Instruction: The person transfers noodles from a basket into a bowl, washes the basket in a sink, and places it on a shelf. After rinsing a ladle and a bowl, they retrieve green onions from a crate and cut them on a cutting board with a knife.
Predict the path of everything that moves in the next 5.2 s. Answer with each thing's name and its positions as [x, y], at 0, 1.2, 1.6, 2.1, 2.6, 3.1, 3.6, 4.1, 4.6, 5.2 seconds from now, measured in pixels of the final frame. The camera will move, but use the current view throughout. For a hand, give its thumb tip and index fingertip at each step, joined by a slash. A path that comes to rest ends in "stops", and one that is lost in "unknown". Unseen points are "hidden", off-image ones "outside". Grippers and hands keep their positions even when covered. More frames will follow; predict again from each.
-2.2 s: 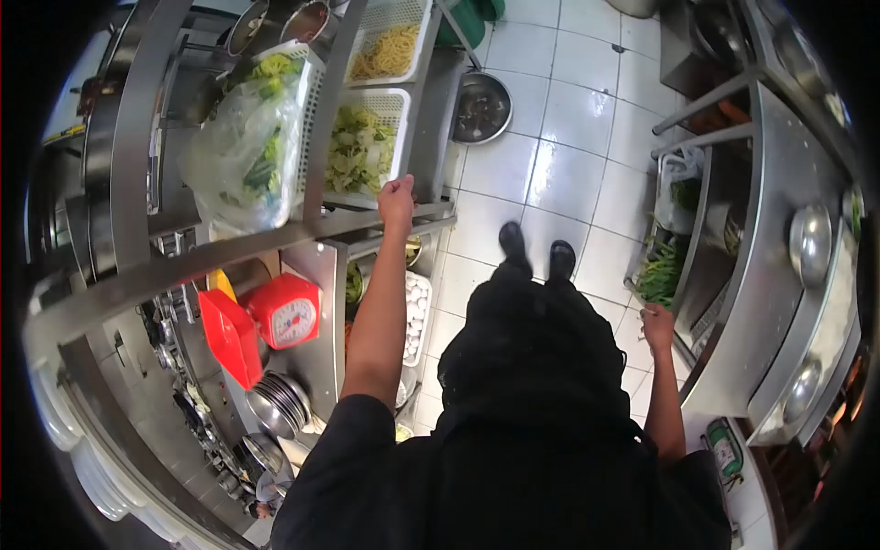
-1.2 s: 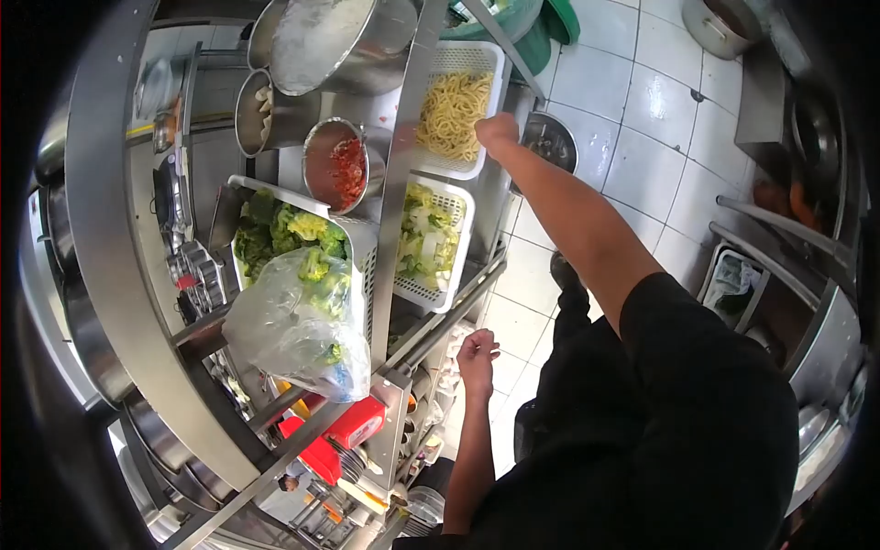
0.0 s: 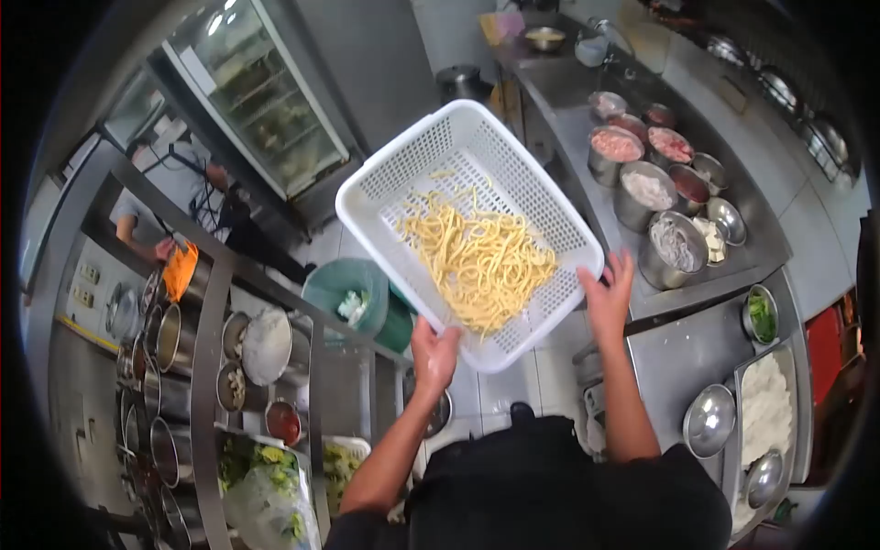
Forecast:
white perforated plastic basket: [470, 234] [447, 69] [420, 55] [416, 31] [461, 30] [512, 4] [526, 1] stops
small batch of yellow noodles: [478, 261] [480, 143] [456, 117] [448, 81] [487, 90] [536, 26] [549, 27] [543, 38] hidden hidden
left hand: [455, 323]/[447, 303] [442, 151]/[445, 139] [419, 120]/[419, 114] [417, 84]/[420, 79] [449, 74]/[454, 69] [500, 33]/[497, 34] [541, 38]/[533, 32] [542, 43]/[539, 35] [555, 21]/[557, 16] [547, 27]/[549, 26]
right hand: [581, 266]/[615, 246] [449, 83]/[453, 75] [450, 69]/[451, 62] [472, 46]/[477, 36] [507, 67]/[512, 65] [541, 9]/[544, 5] [550, 10]/[547, 1] [547, 7]/outside stops

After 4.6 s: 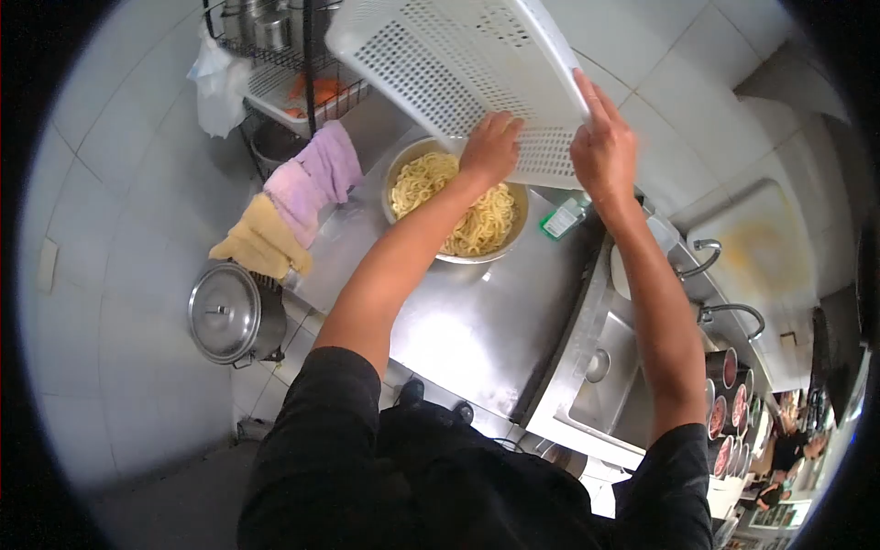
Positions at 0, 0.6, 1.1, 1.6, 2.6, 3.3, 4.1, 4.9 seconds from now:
white perforated plastic basket: [461, 76] [478, 80] [449, 89] [477, 77] [653, 202] [679, 414] [682, 376] [654, 376]
chrome gooseneck faucet: [733, 309] [733, 309] [733, 309] [733, 309] [733, 309] [733, 309] [733, 309] [714, 322]
left hand: [517, 138]/[519, 117] [493, 166]/[495, 158] [502, 139]/[505, 134] [502, 155]/[511, 137] [568, 205]/[565, 180] [645, 392]/[657, 388] [657, 372]/[673, 345] [681, 340]/[682, 336]
right hand: [591, 126]/[581, 70] [597, 133]/[587, 80] [578, 150]/[564, 92] [596, 149]/[591, 93] [683, 310]/[690, 296] [687, 485]/[691, 471] [706, 383]/[704, 373] [696, 334]/[694, 328]

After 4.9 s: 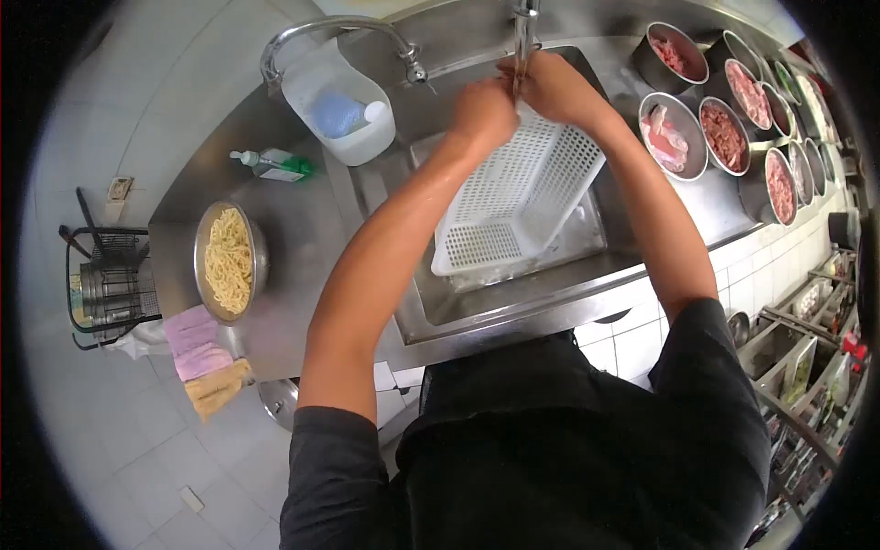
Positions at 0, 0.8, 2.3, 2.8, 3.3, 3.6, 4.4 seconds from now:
white perforated plastic basket: [516, 186] [496, 186] [531, 185] [540, 158] [469, 191] [428, 218] [539, 305]
chrome gooseneck faucet: [525, 30] [524, 24] [524, 24] [524, 24] [512, 2] [525, 19] [522, 7]
left hand: [507, 104]/[507, 95] [423, 133]/[414, 126] [469, 133]/[470, 118] [503, 100]/[525, 90] [397, 215]/[408, 195] [350, 276]/[354, 258] [435, 209]/[470, 205]
right hand: [510, 77]/[506, 71] [510, 87]/[507, 83] [525, 115]/[499, 102] [574, 69]/[563, 53] [527, 49]/[518, 29] [519, 33]/[533, 28] [639, 347]/[698, 301]

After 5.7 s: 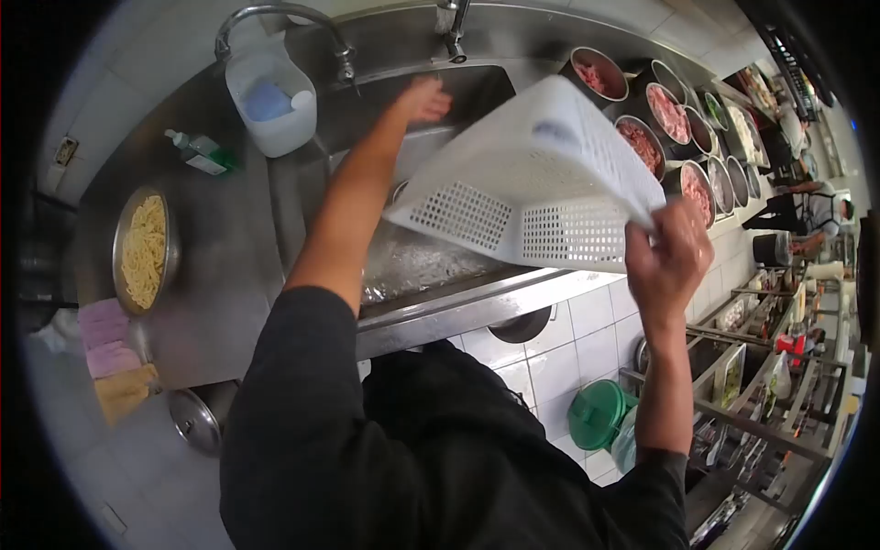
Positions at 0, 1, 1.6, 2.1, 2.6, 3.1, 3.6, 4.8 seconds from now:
white perforated plastic basket: [529, 179] [467, 159] [444, 183] [424, 195] [424, 198] [495, 279] [559, 273] hidden
left hand: [441, 73]/[447, 89] [434, 138]/[421, 143] [452, 121]/[361, 136] [451, 128]/[361, 136] [431, 124]/[362, 135] [429, 171]/[420, 163] [454, 201]/[453, 199] [435, 278]/[429, 272]
right hand: [643, 220]/[652, 223] [552, 179]/[550, 170] [488, 177]/[498, 155] [467, 203]/[487, 176] [488, 238]/[501, 216] [516, 384]/[514, 390] [625, 369]/[630, 355] unknown

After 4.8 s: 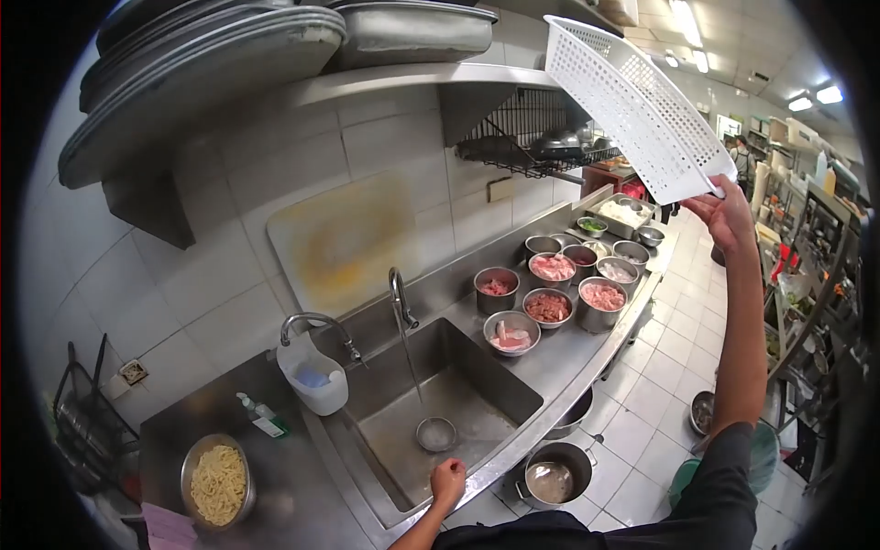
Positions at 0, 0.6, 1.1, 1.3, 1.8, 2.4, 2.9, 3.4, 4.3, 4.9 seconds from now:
white perforated plastic basket: [637, 110] [562, 58] [580, 56] [587, 55] [603, 54] [531, 42] [562, 40] stops
deep rectangular steel pan: [413, 33] [413, 33] [413, 33] [413, 33] [413, 33] [413, 33] [413, 33] [405, 32] [413, 18] outside
right hand: [711, 173]/[701, 172] [649, 41]/[649, 54] unknown

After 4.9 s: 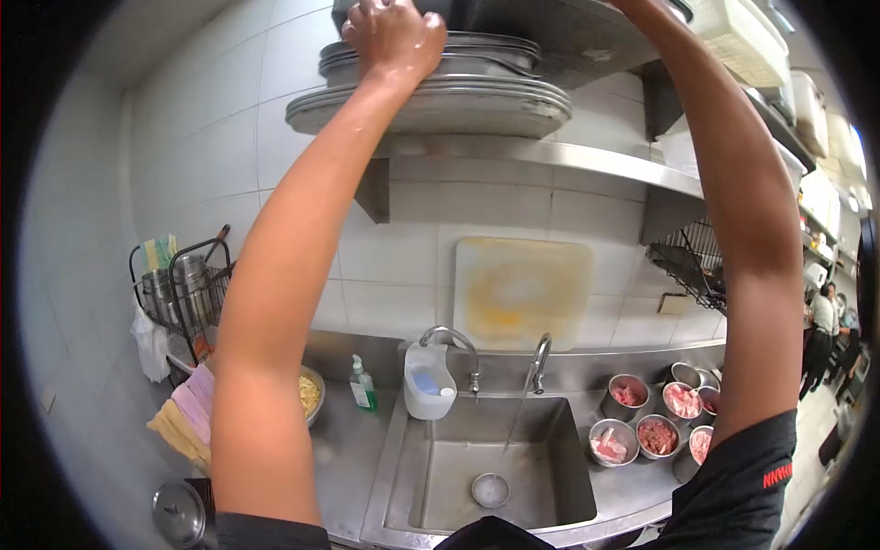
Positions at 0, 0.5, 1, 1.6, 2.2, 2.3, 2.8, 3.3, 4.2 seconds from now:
deep rectangular steel pan: [564, 30] [483, 40] hidden hidden hidden hidden hidden hidden hidden
small round steel bowl: [490, 489] [490, 489] [490, 489] [490, 489] [490, 489] [490, 489] [507, 476] [506, 479] [518, 472]
left hand: [448, 18]/outside [383, 3]/outside unknown
right hand: outside [390, 23]/[421, 19] unknown

